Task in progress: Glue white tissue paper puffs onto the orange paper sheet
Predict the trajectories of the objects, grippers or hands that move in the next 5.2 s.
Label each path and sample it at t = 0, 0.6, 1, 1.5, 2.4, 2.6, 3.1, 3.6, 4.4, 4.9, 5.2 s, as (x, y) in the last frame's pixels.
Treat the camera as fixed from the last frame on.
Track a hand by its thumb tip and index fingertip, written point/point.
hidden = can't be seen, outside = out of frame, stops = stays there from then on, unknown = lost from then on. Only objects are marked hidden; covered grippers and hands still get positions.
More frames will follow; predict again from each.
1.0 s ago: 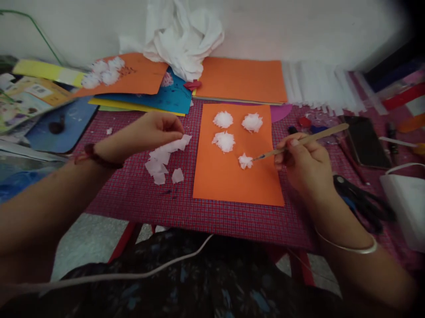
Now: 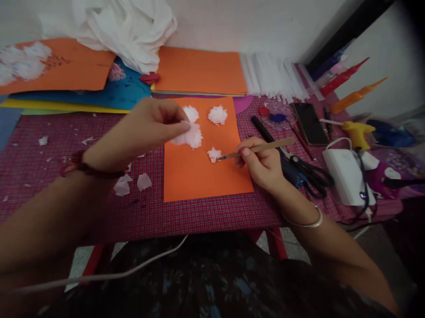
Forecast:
wooden-handled brush: (256, 149) (257, 156) (249, 155) (256, 154) (244, 159) (241, 158) (247, 152) (245, 159) (249, 164) (249, 156) (242, 160)
small bunch of white tissue paper pieces: (182, 135) (197, 158) (198, 155) (197, 159) (198, 159) (198, 160) (199, 161) (205, 162) (194, 165) stops
left hand: (190, 128)/(185, 134) (202, 153)/(201, 153) (203, 154)/(203, 150) (204, 155)/(205, 157) (203, 154)/(202, 155) (202, 154)/(202, 155) (203, 158)/(201, 157) (209, 157)/(209, 158) (195, 164)/(203, 156) (192, 167)/(190, 170) (194, 165)/(194, 168)
right hand: (241, 149)/(235, 157) (239, 156)/(231, 161) (233, 156)/(226, 163) (240, 154)/(231, 158) (230, 160)/(222, 163) (228, 160)/(221, 163) (233, 153)/(227, 159) (230, 161)/(223, 164) (232, 163)/(224, 165) (234, 157)/(226, 159) (228, 161)/(221, 163)

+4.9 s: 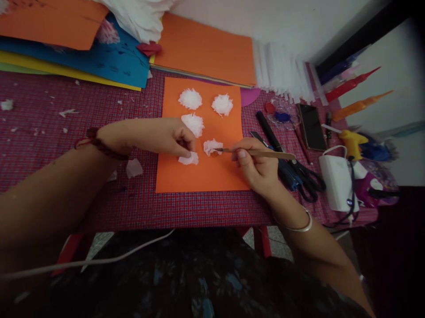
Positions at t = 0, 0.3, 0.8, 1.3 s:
wooden-handled brush: (254, 153) (245, 156) (236, 171) (248, 143)
left hand: (190, 157)/(187, 160) (192, 156)/(191, 159) (191, 153)/(193, 152) (194, 153)/(193, 154)
right hand: (238, 152)/(228, 153) (230, 156)/(222, 157) (224, 163)/(216, 164) (236, 141)/(233, 147)

